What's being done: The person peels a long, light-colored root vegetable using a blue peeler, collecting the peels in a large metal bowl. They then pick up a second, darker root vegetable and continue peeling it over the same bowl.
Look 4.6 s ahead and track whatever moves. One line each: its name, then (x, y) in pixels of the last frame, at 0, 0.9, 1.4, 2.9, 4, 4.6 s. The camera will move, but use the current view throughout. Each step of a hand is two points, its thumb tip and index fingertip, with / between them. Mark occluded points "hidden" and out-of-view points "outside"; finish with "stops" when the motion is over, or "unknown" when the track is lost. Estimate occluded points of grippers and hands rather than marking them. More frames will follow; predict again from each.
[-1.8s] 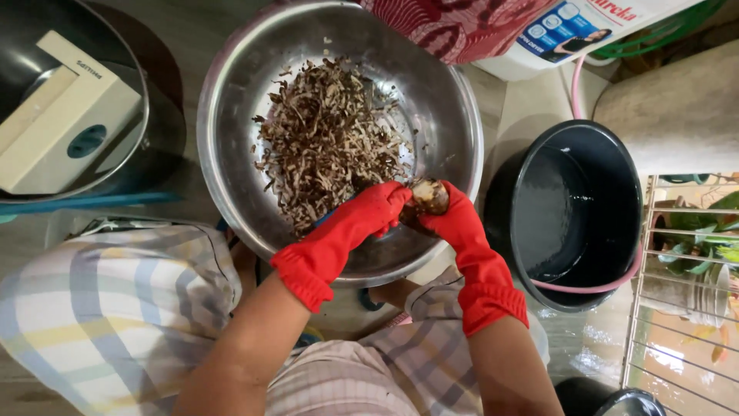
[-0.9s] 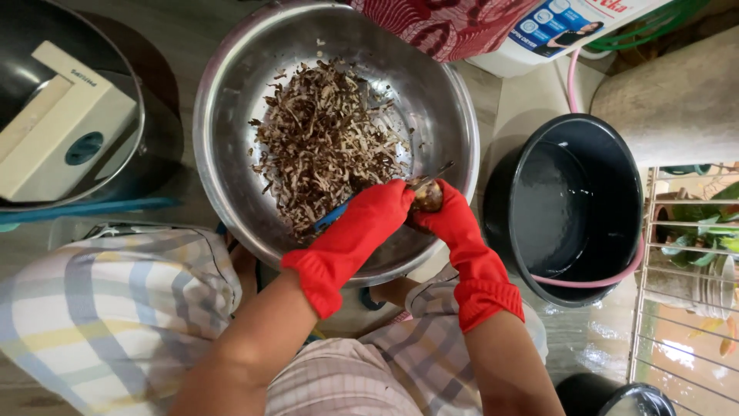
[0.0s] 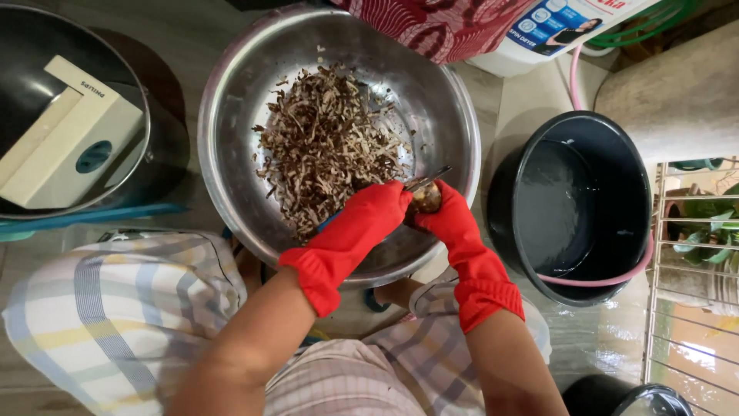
long curved dark brown root vegetable: (418, 200) (414, 201) (403, 202) (395, 200) (400, 162) (403, 162)
metal peeler with yellow handle: (410, 187) (399, 202) (393, 210) (352, 191) (357, 164) (371, 180)
left hand: (409, 190)/(398, 196) (406, 192)/(402, 204) (386, 219)/(387, 210) (353, 194)/(350, 197) (359, 180)/(356, 171) (374, 190)/(368, 175)
right hand: (414, 222)/(422, 190) (419, 222)/(425, 190) (418, 216)/(425, 185) (415, 213)/(427, 181) (462, 181)/(486, 148) (463, 184)/(488, 150)

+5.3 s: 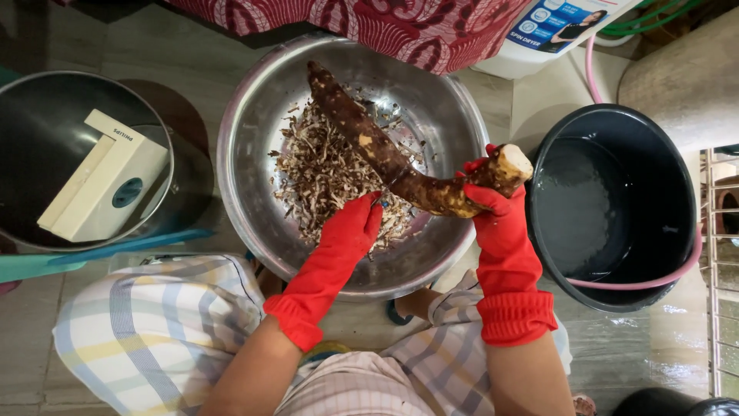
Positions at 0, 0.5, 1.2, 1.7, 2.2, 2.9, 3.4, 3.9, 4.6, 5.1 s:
long curved dark brown root vegetable: (395, 170) (399, 170) (405, 176) (367, 188) (365, 203) (368, 197) (372, 187) (367, 190) (365, 193) (372, 195)
metal peeler with yellow handle: (380, 195) (375, 195) (362, 188) hidden hidden hidden hidden (312, 208) stops
blue plastic peeler: (382, 205) (382, 205) (382, 205) (382, 205) (382, 205) (382, 205) (382, 205) (382, 205) (354, 209) (380, 181)
left hand: (382, 210)/(378, 193) (377, 205)/(374, 189) (365, 198)/(357, 186) (353, 213)/(343, 200) (351, 235)/(339, 217) (353, 229)/(349, 215) (341, 214)/(335, 208) (349, 232)/(345, 230) (330, 246)/(326, 239) (359, 218)/(352, 226)
right hand: (462, 191)/(487, 151) (473, 194)/(500, 149) (445, 199)/(466, 172) (384, 207)/(406, 177) (391, 245)/(407, 216) (411, 209)/(431, 202) (421, 189)/(431, 191) (409, 205)/(428, 201) (409, 206)/(431, 200) (428, 196)/(431, 211)

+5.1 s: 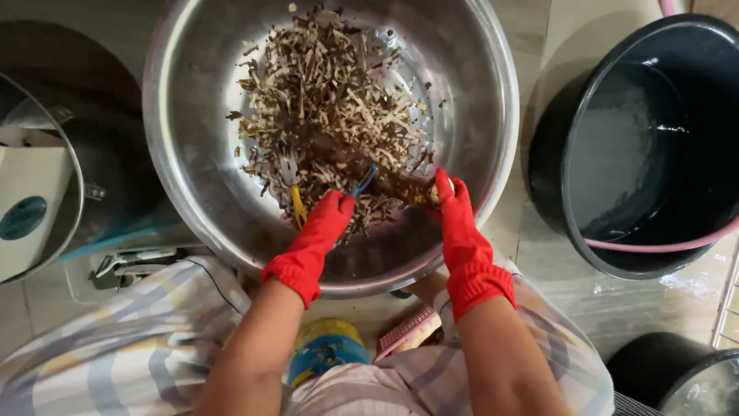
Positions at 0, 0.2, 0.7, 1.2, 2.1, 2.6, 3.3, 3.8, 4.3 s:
blue plastic peeler: (363, 181) (361, 180) (370, 177) (396, 190) (369, 169) (408, 211) (365, 169) (391, 191) (394, 209)
left hand: (351, 197)/(346, 203) (346, 192)/(348, 199) (359, 180)/(360, 192) (394, 204)/(394, 214) (363, 186)/(356, 194) (409, 204)/(414, 219) (363, 188)/(354, 192) (389, 207)/(387, 210) (400, 185)/(415, 196)

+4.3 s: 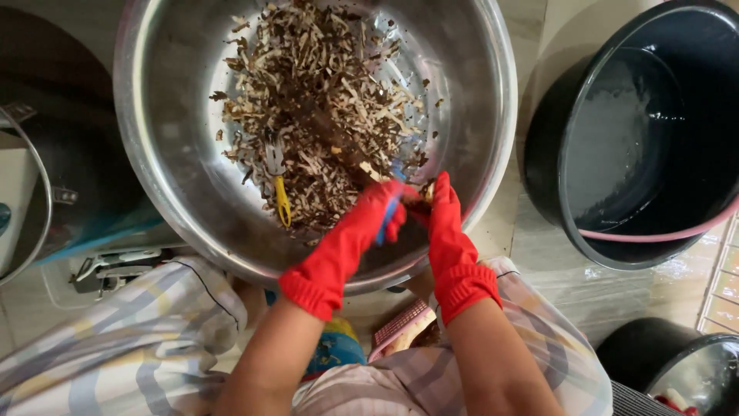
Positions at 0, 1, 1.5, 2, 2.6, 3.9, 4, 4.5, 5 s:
long curved dark brown root vegetable: (351, 155) (349, 158) (351, 158) (346, 158) (347, 158) (341, 166) stops
blue plastic peeler: (391, 206) (405, 211) (367, 164) (402, 204) (365, 163) (405, 205) stops
left hand: (399, 181)/(412, 195) (407, 208)/(410, 226) (357, 186)/(347, 186) (399, 212)/(396, 226) (361, 178)/(349, 183) (390, 218)/(392, 227) (380, 221)/(382, 237) (396, 227)/(382, 228) (392, 226)/(380, 220)
right hand: (442, 170)/(435, 179) (442, 173)/(438, 182) (437, 185)/(431, 190) (426, 198)/(430, 198) (396, 219)/(404, 208) (431, 189)/(426, 186) (431, 188)/(429, 186) (426, 181)/(428, 179) (424, 181)/(427, 181)

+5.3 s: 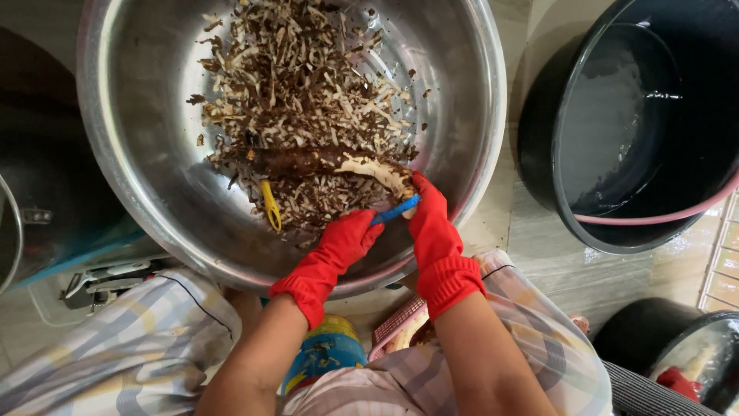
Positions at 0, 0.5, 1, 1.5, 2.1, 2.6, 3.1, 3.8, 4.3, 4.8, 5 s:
blue plastic peeler: (396, 210) (389, 201) (399, 204) (389, 190) (400, 206) (398, 202) (368, 165) (370, 172) (392, 196) (327, 151) (381, 180)
left hand: (383, 227)/(373, 220) (381, 221)/(378, 228) (397, 229)/(394, 240) (381, 213)/(379, 219) (386, 217)/(378, 208) (382, 214)/(376, 202) (369, 178)/(352, 181) (366, 185)/(353, 188) (375, 203)/(376, 207) (335, 162)/(333, 176) (376, 210)/(362, 217)
right hand: (419, 172)/(418, 177) (417, 171)/(407, 176) (389, 178)/(397, 182) (420, 172)/(408, 175) (422, 174)/(405, 179) (420, 182)/(405, 184) (417, 189)/(405, 188) (420, 187)/(407, 193) (406, 182)/(393, 189) (407, 187)/(399, 187) (405, 183)/(395, 183)

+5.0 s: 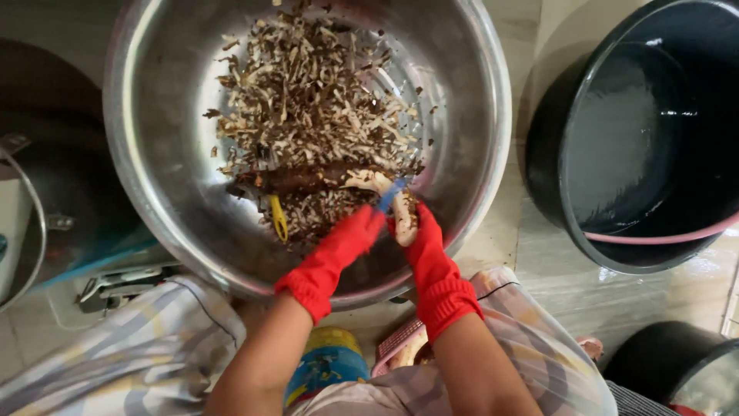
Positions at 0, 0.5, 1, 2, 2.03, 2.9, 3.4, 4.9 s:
blue plastic peeler: (389, 196) (349, 168) (353, 167) (400, 215) (401, 214) (406, 202) (394, 181) (403, 194)
left hand: (383, 226)/(369, 233) (354, 184)/(345, 193) (354, 183)/(347, 191) (380, 227)/(378, 232) (380, 226)/(378, 235) (395, 209)/(379, 207) (386, 182)/(378, 185) (397, 209)/(383, 209)
right hand: (413, 200)/(403, 200) (413, 206)/(401, 206) (409, 214)/(396, 209) (399, 211)/(412, 200) (401, 209)/(412, 200) (413, 194)/(402, 192) (414, 200)/(412, 199) (429, 195)/(417, 199)

